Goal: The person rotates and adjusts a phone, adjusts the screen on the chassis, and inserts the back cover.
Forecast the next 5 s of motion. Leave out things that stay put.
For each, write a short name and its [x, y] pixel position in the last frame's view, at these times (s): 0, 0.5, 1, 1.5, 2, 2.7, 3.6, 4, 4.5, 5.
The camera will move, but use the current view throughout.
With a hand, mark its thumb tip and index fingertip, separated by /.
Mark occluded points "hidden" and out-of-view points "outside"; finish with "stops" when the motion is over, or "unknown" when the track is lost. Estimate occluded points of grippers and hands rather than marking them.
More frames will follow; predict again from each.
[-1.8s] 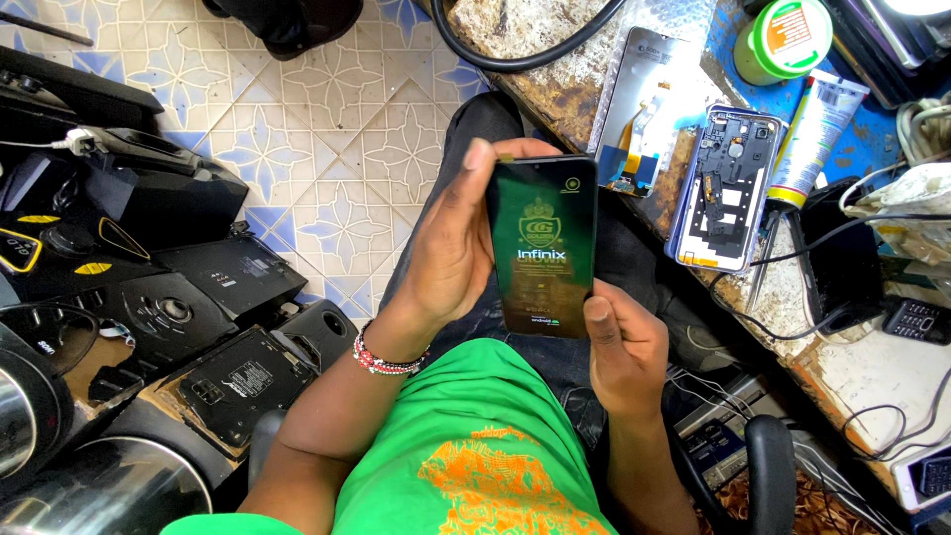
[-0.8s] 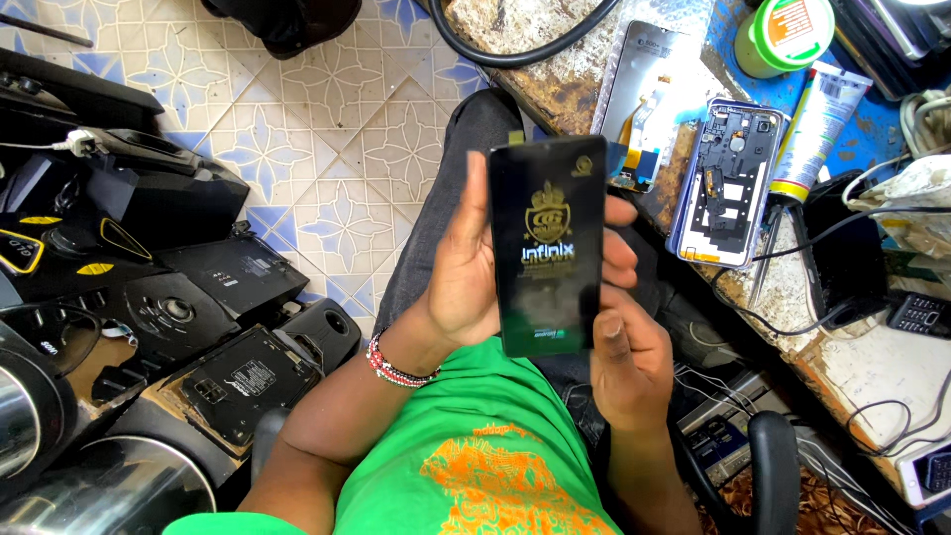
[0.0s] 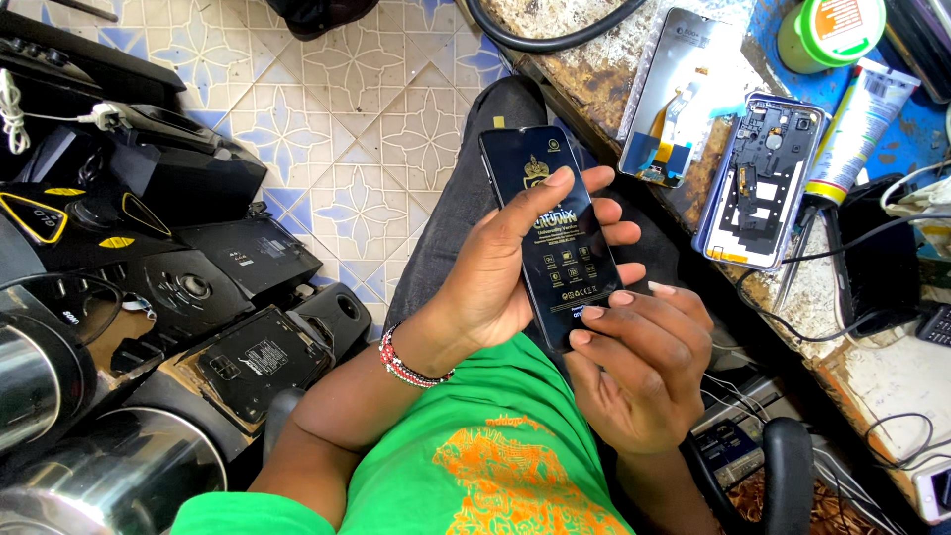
Infinix phone with exposed battery and circuit board: [553, 238] [552, 238] [541, 229] [536, 229] [572, 209] [579, 200] [582, 217] [576, 206] [569, 202] [568, 206]
left hand: [562, 175]/[610, 174] [561, 176]/[608, 175] [554, 175]/[589, 162] [556, 180]/[583, 157] [568, 210]/[569, 165] [602, 252]/[627, 208] [605, 265]/[613, 227] [604, 251]/[622, 208] [603, 243]/[618, 203] [603, 251]/[621, 206]
right hand: [579, 327]/[581, 344] [587, 324]/[580, 345] [555, 326]/[570, 340] [541, 323]/[567, 326] [593, 300]/[624, 273] [648, 318]/[623, 267] [626, 292]/[656, 243] [613, 307]/[605, 307] [612, 311]/[602, 299] [595, 321]/[590, 292]

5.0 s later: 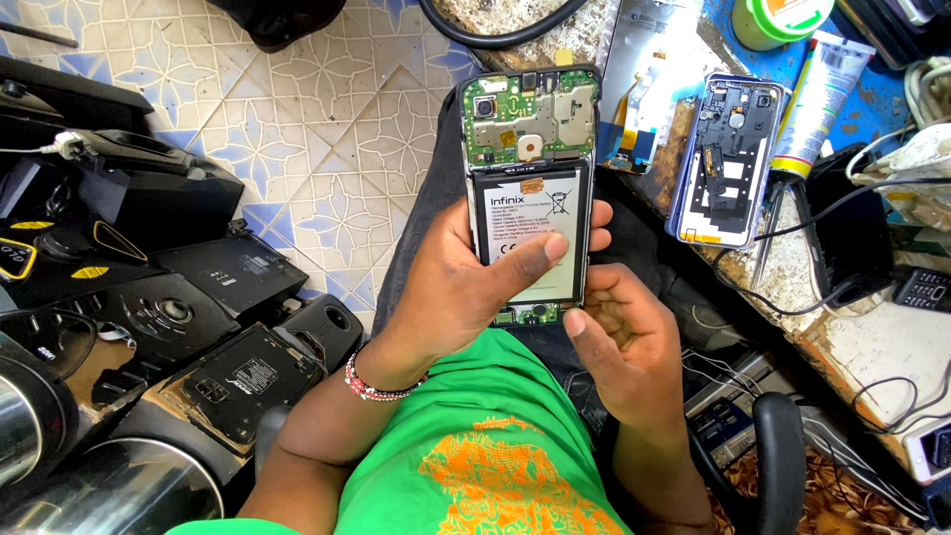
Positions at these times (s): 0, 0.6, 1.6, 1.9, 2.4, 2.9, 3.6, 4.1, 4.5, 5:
Infinix phone with exposed battery and circuit board: [530, 201] [520, 184] [505, 168] [503, 165] [503, 158] [500, 169] [499, 173] [496, 174] [499, 173] [509, 174]
small black plastic cover piece: [710, 163] [710, 163] [714, 158] [762, 166] [594, 299] [575, 290] [580, 292] [577, 291] [575, 293] [572, 282]
left hand: [563, 244]/[582, 197] [540, 233]/[578, 189] [511, 255]/[561, 175] [509, 256]/[561, 170] [532, 253]/[558, 146] [552, 253]/[565, 165] [554, 263]/[565, 170] [566, 248]/[569, 175] [555, 235]/[571, 170] [550, 263]/[571, 169]
right hand: [569, 314]/[564, 285] [576, 307]/[564, 280] [720, 169]/[732, 168] [765, 166]/[776, 158] [594, 311]/[633, 289] [579, 294]/[606, 274] [586, 292]/[616, 278] [581, 298]/[611, 280] [589, 297]/[606, 284] [581, 284]/[614, 274]

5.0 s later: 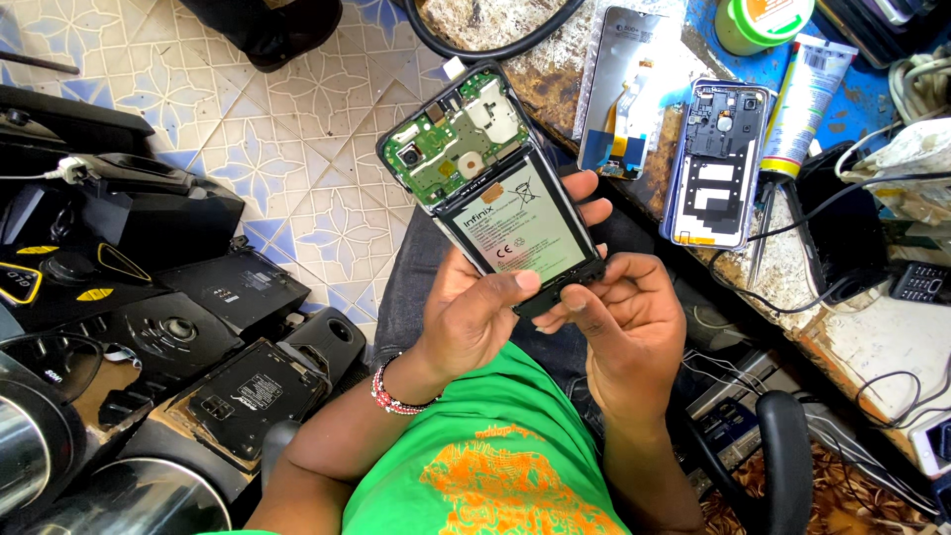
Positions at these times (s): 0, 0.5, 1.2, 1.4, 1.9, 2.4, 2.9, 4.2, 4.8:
Infinix phone with exposed battery and circuit board: [495, 189] [508, 182] [542, 172] [541, 173] [547, 183] stops
left hand: [536, 273]/[555, 181] [536, 312]/[574, 178] [550, 310]/[598, 205] [546, 310]/[592, 203] [545, 311]/[595, 215] [546, 317]/[593, 216] [540, 314]/[589, 215] [548, 315]/[588, 214] [541, 320]/[556, 253]
right hand: [572, 291]/[603, 280] [577, 291]/[608, 257] [588, 302]/[632, 260] [582, 314]/[624, 280] [589, 322]/[627, 293] [585, 320]/[617, 299] [591, 305]/[592, 282] [604, 293]/[612, 294] [602, 300]/[612, 285]

